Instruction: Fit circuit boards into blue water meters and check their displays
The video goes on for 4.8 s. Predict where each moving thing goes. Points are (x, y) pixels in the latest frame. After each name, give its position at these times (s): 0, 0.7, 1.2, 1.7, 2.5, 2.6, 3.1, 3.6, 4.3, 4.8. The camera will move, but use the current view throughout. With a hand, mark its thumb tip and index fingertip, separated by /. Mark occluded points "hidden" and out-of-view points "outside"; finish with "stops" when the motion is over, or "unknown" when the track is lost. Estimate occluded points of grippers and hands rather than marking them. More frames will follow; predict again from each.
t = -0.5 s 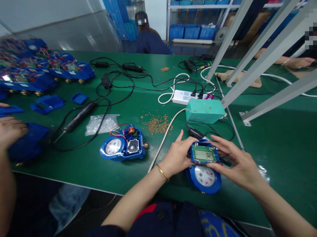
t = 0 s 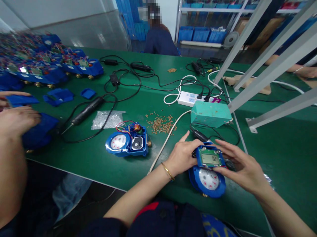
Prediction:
green LCD circuit board in blue frame: (210, 158) (216, 151) (217, 151) (217, 150) (217, 151) (218, 150) (218, 149) (216, 151) (213, 154) (214, 153)
left hand: (204, 157)/(205, 149) (209, 169)/(205, 165) (204, 164)/(203, 165) (209, 164)/(203, 165) (206, 166)/(205, 164) (207, 165)/(206, 164) (206, 164)/(207, 161) (206, 162)/(203, 163) (202, 157)/(203, 159) (203, 158)/(201, 162)
right hand: (214, 167)/(216, 142) (217, 161)/(224, 141) (217, 162)/(227, 142) (217, 161)/(229, 143) (217, 160)/(229, 145) (217, 159)/(229, 145) (218, 159)/(231, 146) (214, 161)/(228, 149) (215, 163)/(225, 145) (219, 161)/(223, 141)

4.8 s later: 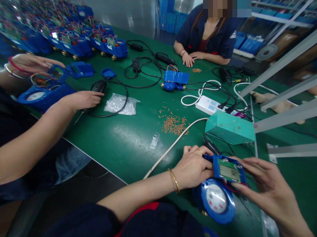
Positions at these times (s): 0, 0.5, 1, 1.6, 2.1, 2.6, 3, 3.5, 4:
green LCD circuit board in blue frame: (229, 172) (222, 169) (223, 169) (222, 168) stops
left hand: (215, 174)/(210, 177) (211, 170)/(215, 171) (207, 171)/(208, 162) (207, 161)/(207, 166) (206, 163)/(209, 172) (224, 185)/(215, 171) (214, 169)/(219, 170) (206, 164)/(204, 159) (201, 168)/(206, 156)
right hand: (233, 183)/(244, 162) (226, 179)/(234, 159) (227, 179)/(236, 160) (226, 179)/(235, 161) (227, 178)/(236, 161) (227, 176)/(236, 161) (224, 178)/(233, 161) (223, 177)/(230, 159) (223, 177)/(232, 159)

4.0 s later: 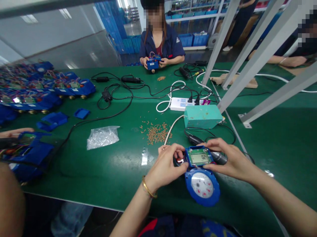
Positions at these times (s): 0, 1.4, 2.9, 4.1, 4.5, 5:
green LCD circuit board in blue frame: (200, 157) (198, 155) (197, 155) (193, 155) (195, 156) (201, 159)
left hand: (186, 165)/(186, 153) (198, 166)/(190, 146) (196, 164)/(189, 146) (196, 164)/(187, 146) (198, 166)/(188, 146) (204, 173)/(195, 149)
right hand: (205, 165)/(205, 147) (213, 163)/(211, 165) (213, 162)/(208, 162) (202, 163)/(201, 151) (199, 163)/(202, 142) (202, 166)/(192, 148)

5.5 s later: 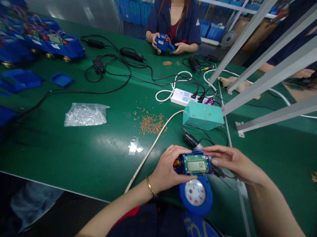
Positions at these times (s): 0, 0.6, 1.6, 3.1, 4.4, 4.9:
left hand: (200, 182)/(193, 155) (199, 181)/(191, 155) (198, 180)/(194, 154) (196, 179)/(184, 158) (124, 86)/(128, 94) (60, 83)/(88, 96)
right hand: (213, 162)/(205, 152) (210, 172)/(206, 169) (212, 172)/(209, 161) (203, 173)/(200, 155) unknown

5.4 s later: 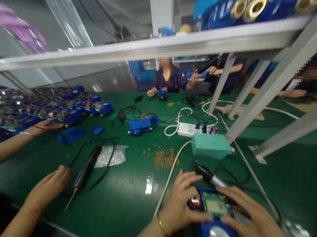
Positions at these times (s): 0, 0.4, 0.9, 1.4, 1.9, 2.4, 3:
blue water meter with white dial: (214, 219) (219, 227) stops
left hand: (213, 226)/(201, 203) (222, 226)/(217, 193) (222, 221)/(216, 190) (222, 222)/(218, 191) stops

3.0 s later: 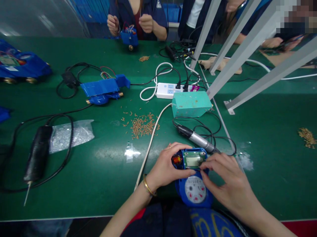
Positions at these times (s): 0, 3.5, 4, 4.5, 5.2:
blue water meter with white dial: (194, 177) (188, 174) (189, 168) (189, 173) (189, 179)
left hand: (197, 174)/(194, 150) (200, 189)/(191, 153) (201, 186)/(193, 153) unknown

